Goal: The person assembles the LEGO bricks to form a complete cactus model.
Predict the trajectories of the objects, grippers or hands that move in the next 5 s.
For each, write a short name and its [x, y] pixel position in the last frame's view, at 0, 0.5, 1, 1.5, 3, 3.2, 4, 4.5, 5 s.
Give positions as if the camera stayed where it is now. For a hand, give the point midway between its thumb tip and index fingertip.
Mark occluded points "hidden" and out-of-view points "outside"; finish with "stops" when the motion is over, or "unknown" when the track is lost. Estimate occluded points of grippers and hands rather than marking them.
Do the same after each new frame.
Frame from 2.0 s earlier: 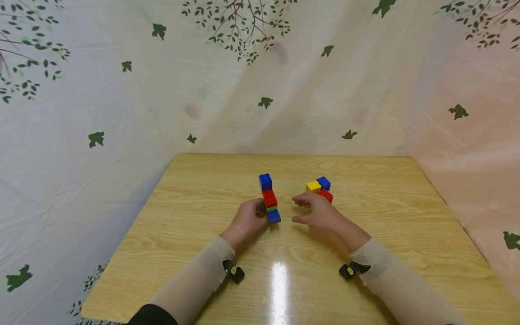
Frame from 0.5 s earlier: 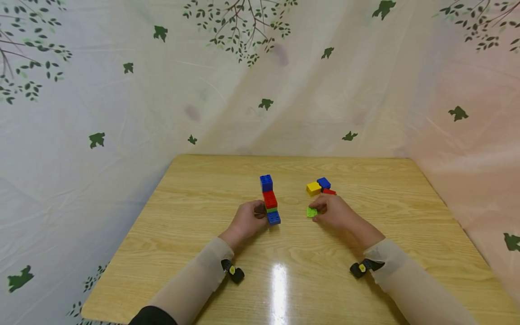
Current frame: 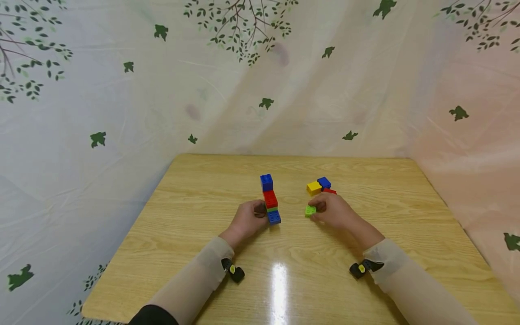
lime green LEGO brick: [310, 210] [304, 210] [296, 210] [290, 210] [276, 219] stops
right hand: [311, 211] [304, 210] [296, 211] [291, 212] [278, 220] [277, 220] [277, 221] [278, 221] [300, 205]

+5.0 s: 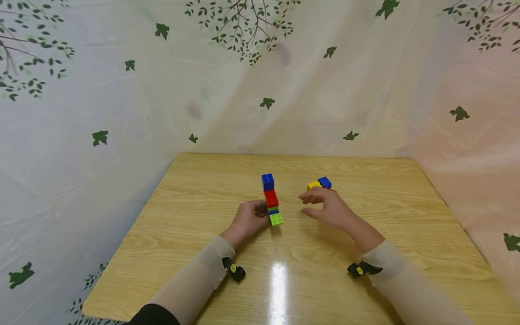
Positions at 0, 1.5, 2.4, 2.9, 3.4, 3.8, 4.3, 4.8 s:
red LEGO brick: hidden [330, 195] [335, 194] [334, 196] [331, 195] [321, 196] [307, 202] [296, 208]
right hand: [302, 205] [334, 196] [335, 192] [333, 195] [330, 194] [322, 195] [307, 202] [297, 206]

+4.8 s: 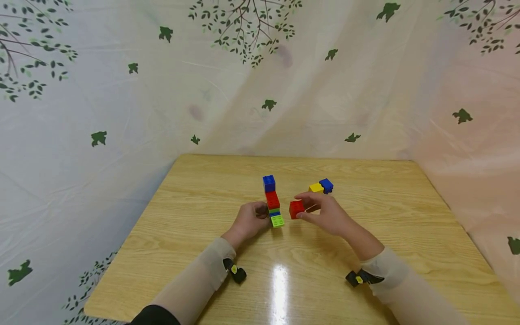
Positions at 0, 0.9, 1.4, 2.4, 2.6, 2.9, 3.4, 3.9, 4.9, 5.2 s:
red LEGO brick: [297, 209] [284, 218] [280, 220] stops
right hand: [297, 207] [283, 217] [279, 219] [279, 220] [279, 220] [282, 219] [305, 203] [321, 191] [332, 182] [329, 183]

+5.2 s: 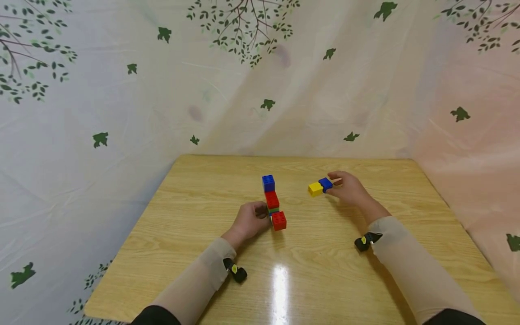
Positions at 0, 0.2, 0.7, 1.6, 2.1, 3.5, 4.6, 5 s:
blue LEGO brick: [326, 184] [326, 184] [327, 184] [329, 184] [330, 185] [317, 178] [294, 187] [284, 189]
right hand: [328, 182] [326, 184] [325, 181] [329, 184] [331, 185] [317, 177] [295, 186] [285, 189]

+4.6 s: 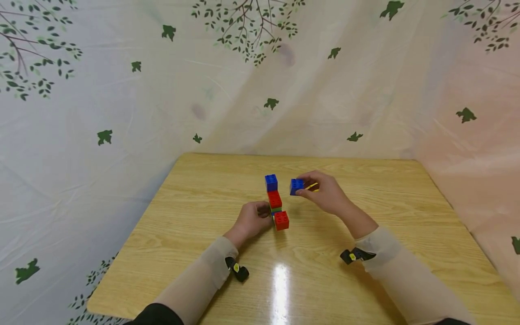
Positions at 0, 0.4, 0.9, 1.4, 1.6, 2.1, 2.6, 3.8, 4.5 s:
blue LEGO brick: [297, 187] [287, 189] [280, 193] stops
right hand: [298, 186] [288, 188] [281, 192] [277, 192] [277, 193] [276, 193] [276, 192] [298, 188] [312, 183]

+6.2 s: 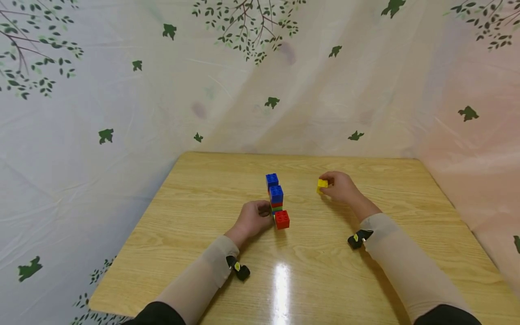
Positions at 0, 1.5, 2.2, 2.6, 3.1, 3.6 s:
yellow LEGO brick: [323, 185] [316, 180] [304, 176] [298, 175] [290, 177] [283, 180]
right hand: [321, 184] [315, 180] [303, 176] [298, 174] [289, 176] [283, 179]

